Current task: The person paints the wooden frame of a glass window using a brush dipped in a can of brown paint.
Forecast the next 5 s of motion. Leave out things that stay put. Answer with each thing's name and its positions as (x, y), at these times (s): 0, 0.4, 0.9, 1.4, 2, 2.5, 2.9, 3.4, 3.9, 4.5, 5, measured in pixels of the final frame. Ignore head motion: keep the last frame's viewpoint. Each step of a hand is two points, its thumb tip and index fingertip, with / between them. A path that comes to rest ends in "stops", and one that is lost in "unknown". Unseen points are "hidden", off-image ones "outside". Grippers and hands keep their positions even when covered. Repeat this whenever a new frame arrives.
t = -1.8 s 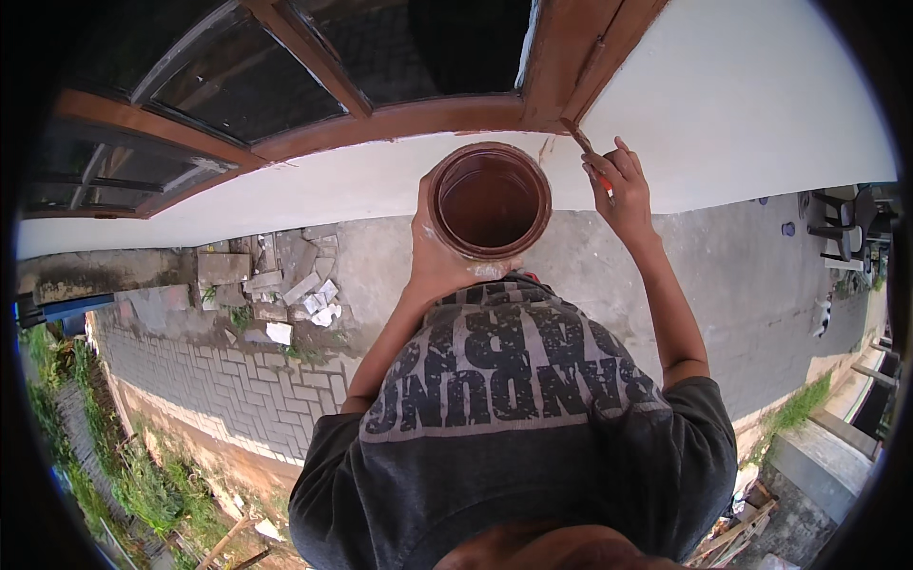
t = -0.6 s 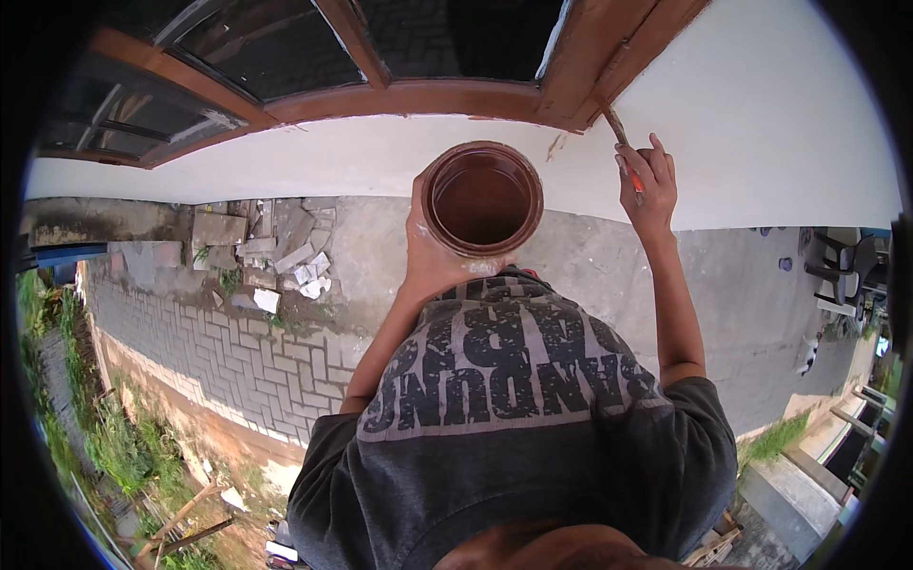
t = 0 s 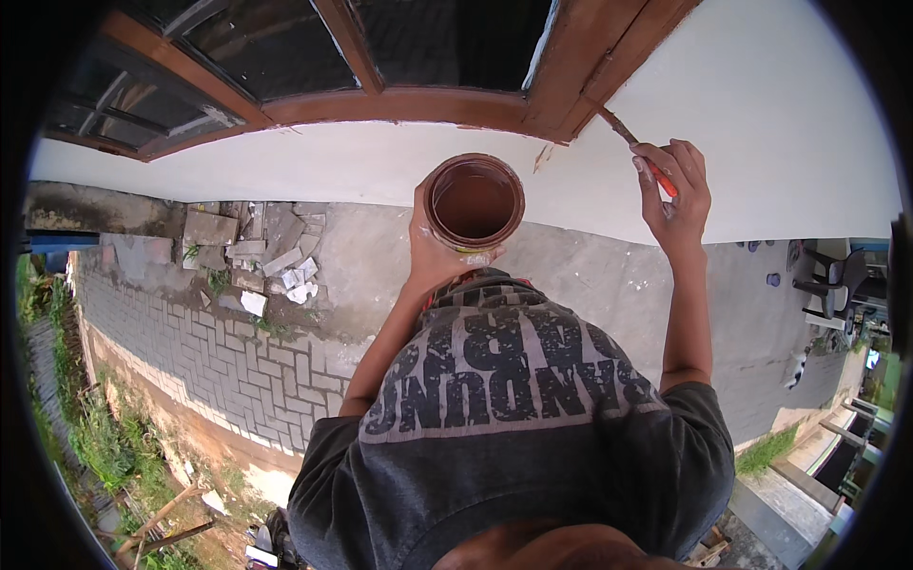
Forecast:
yellow-green can of brown paint: (474, 207) (481, 209) (520, 193) (545, 166) (564, 143) (576, 144) (588, 121) (616, 102) (645, 79) (645, 58) (645, 92)
paintbrush with orange-tipped handle: (632, 142) (646, 137) (550, 187) (612, 127) (666, 99) (624, 107) (713, 60) (758, 63) (752, 23) (742, 6) (712, 48)
left hand: (507, 253)/(453, 175) (514, 250)/(457, 178) (543, 240)/(503, 157) (564, 215)/(527, 124) (585, 192)/(553, 84) (595, 192)/(562, 85) (607, 179)/(572, 51) (635, 154)/(606, 31) (668, 147)/(623, 7) (672, 128)/outside (655, 189)/(624, 13)
right hand: (644, 160)/(641, 147) (658, 149)/(657, 138) (558, 201)/(562, 179) (634, 104)/(631, 107) (720, 78)/(700, 81) (634, 103)/(625, 92) (769, 11)/(741, 30) unknown

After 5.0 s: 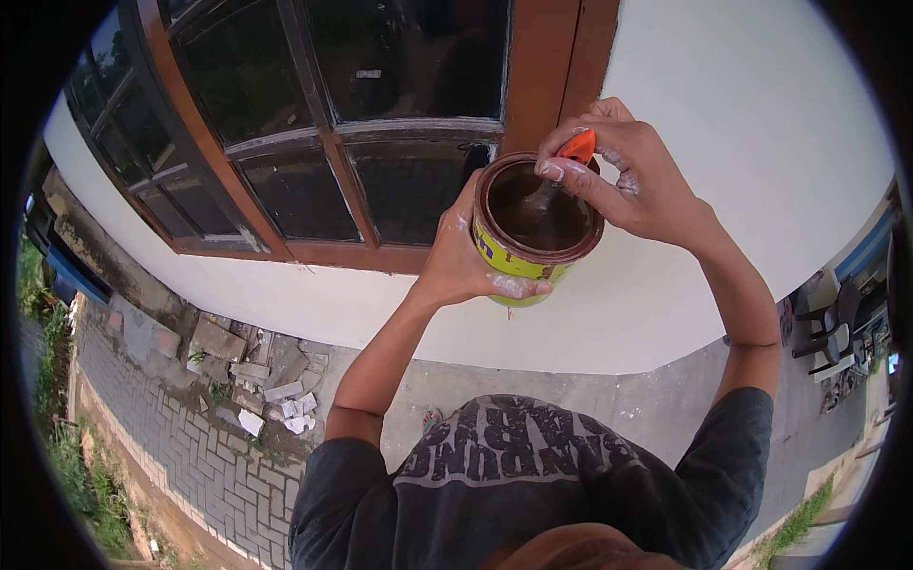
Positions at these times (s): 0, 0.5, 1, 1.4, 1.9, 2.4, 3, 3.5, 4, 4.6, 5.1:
yellow-green can of brown paint: (534, 228) (520, 226) (513, 224) (517, 230) (524, 236) (522, 231) (519, 226) (520, 224) (520, 223) (495, 144) (454, 184)
paintbrush with orange-tipped handle: (552, 182) (589, 157) (606, 149) (620, 155) (612, 156) (608, 154) (603, 153) (603, 157) (602, 154) outside hidden
left hand: (548, 293)/(520, 175) (534, 283)/(509, 173) (531, 271)/(505, 173) (533, 283)/(511, 181) (535, 288)/(515, 186) (533, 283)/(513, 179) (527, 275)/(510, 182) unknown
right hand: (554, 170)/(554, 160) (644, 91)/(622, 115) (662, 115)/(642, 133) (666, 113)/(650, 138) (656, 86)/(639, 114) (654, 86)/(637, 112) (654, 91)/(636, 116) (655, 98)/(637, 122) (654, 101)/(634, 123) outside unknown

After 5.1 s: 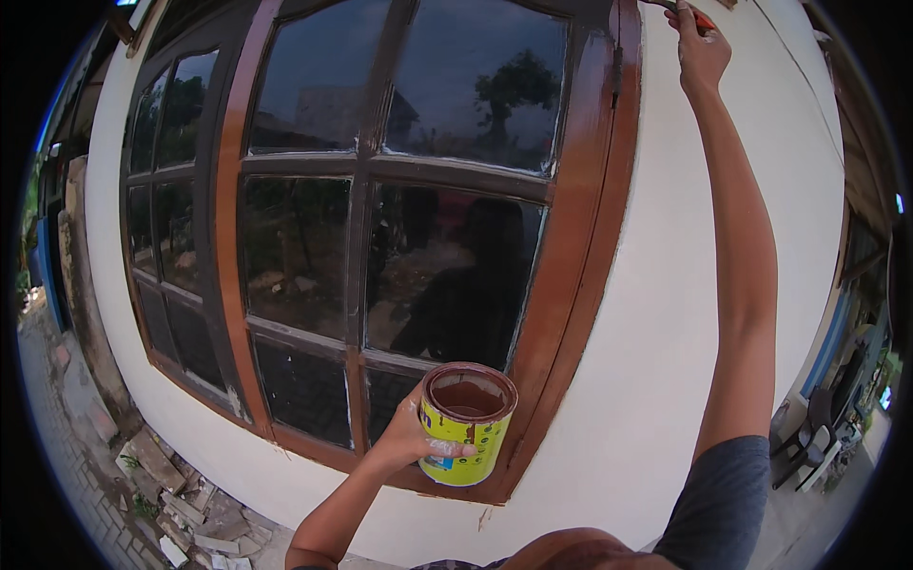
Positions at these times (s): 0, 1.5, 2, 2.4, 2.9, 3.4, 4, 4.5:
yellow-green can of brown paint: (466, 423) (463, 447) (463, 458) (470, 462) (462, 461) (455, 461) (453, 465) (449, 468)
paintbrush with orange-tipped handle: (675, 7) (627, 59) (635, 41) (660, 23) (637, 50) (624, 10) outside (611, 85)
left hand: (476, 455)/(462, 383) (465, 486)/(460, 407) (466, 497)/(462, 417) (473, 500)/(468, 421) (466, 499)/(459, 421) (459, 499)/(452, 423) (455, 503)/(451, 425) (451, 507)/(449, 431)
right hand: (685, 7)/(678, 9) (644, 37)/(645, 35) (649, 43)/(650, 30) (660, 29)/(660, 18) (653, 53)/(647, 39) (636, 13)/outside outside (629, 77)/(626, 69)

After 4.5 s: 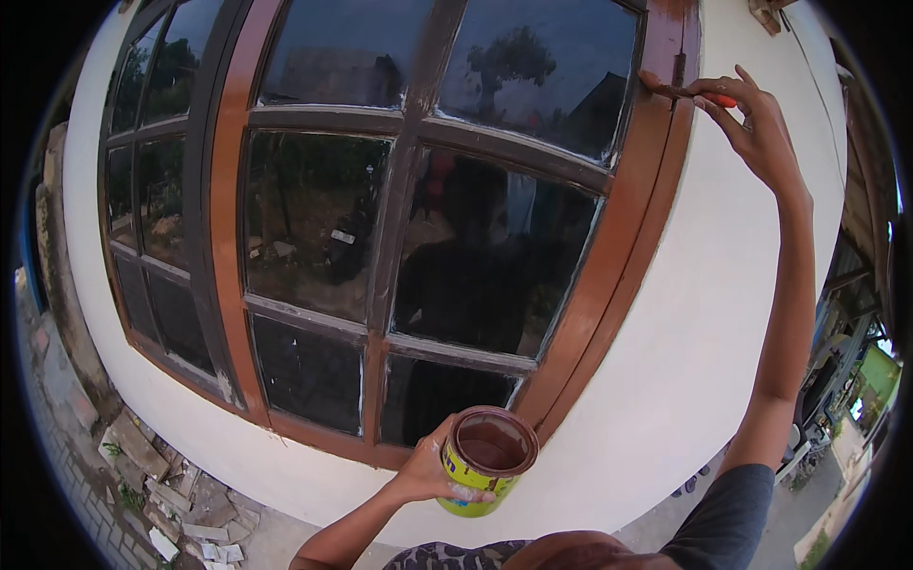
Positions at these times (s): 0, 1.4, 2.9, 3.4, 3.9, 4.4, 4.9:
paintbrush with orange-tipped handle: (686, 93) (722, 3) (687, 50) (682, 49) (683, 60) (676, 55) (700, 66)
right hand: (706, 91)/(701, 81) (712, 5)/outside (691, 18)/(709, 29) (681, 6)/(699, 17) (682, 30)/(701, 41) (673, 28)/(691, 38) (699, 33)/(712, 34)

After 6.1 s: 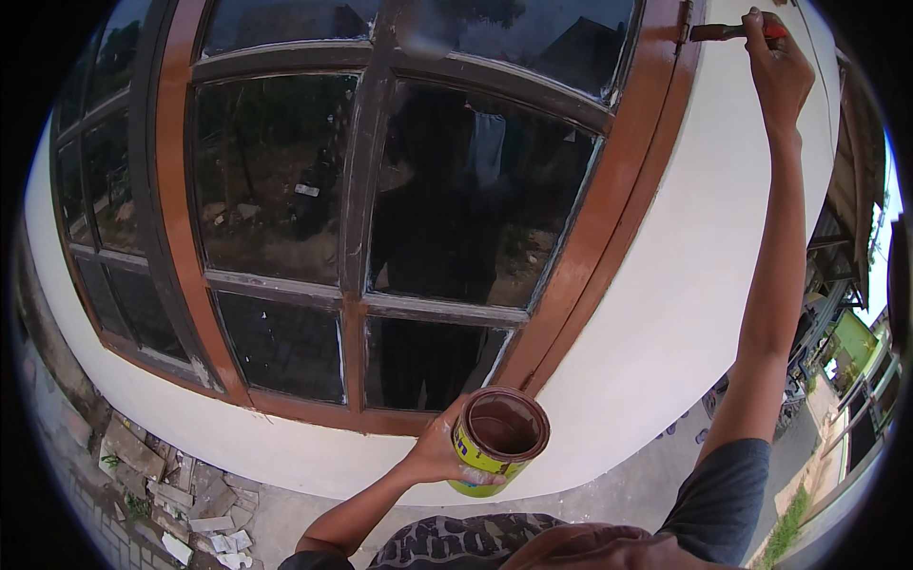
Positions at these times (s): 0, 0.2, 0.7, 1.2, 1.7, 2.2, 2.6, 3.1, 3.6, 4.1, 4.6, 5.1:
paintbrush with orange-tipped handle: (736, 31) (740, 28) (752, 33) (759, 30) (760, 25) (750, 15) outside outside outside outside outside outside
right hand: (749, 11)/(757, 15) (753, 9)/(759, 14) (771, 19)/(771, 24) (781, 22)/(777, 25) (781, 15)/(778, 19) (774, 1)/(772, 10) unknown

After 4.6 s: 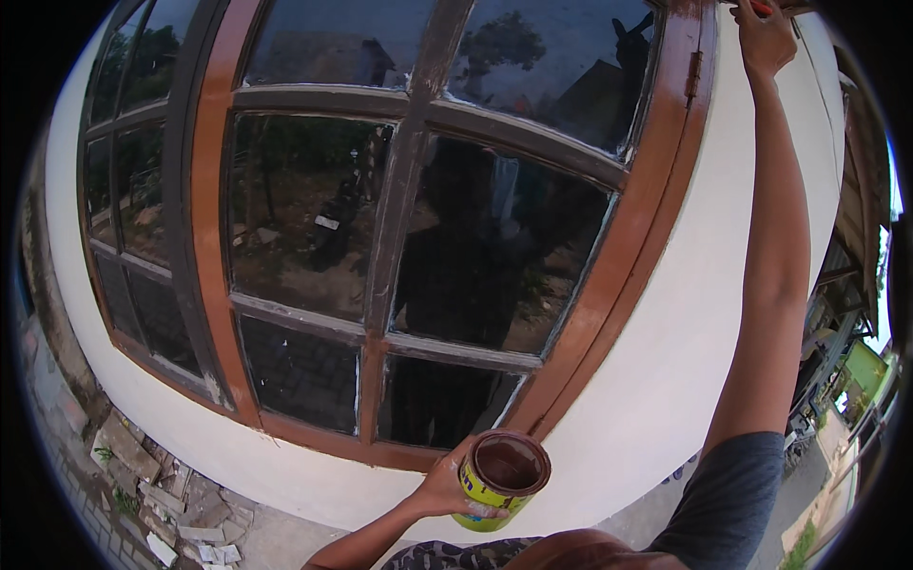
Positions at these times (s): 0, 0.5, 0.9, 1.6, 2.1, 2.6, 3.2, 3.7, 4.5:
yellow-green can of brown paint: (501, 479) (500, 478) (499, 478) (498, 475) (491, 476) (485, 476) (484, 477) (481, 476) (485, 485)
paintbrush with orange-tipped handle: (746, 4) (747, 1) (747, 16) (763, 6) (746, 5) (732, 3) outside outside (736, 52)
left hand: (505, 516)/(498, 439) (504, 514)/(497, 438) (502, 514)/(496, 436) (501, 511)/(497, 436) (494, 512)/(490, 436) (489, 512)/(484, 437) (487, 513)/(480, 440) stops
right hand: outside/(752, 4) outside/(755, 11) (760, 2)/(758, 24) outside/(756, 15) outside/(751, 17) outside/(747, 8) outside/(743, 8) outside/(737, 11) (754, 48)/(745, 55)

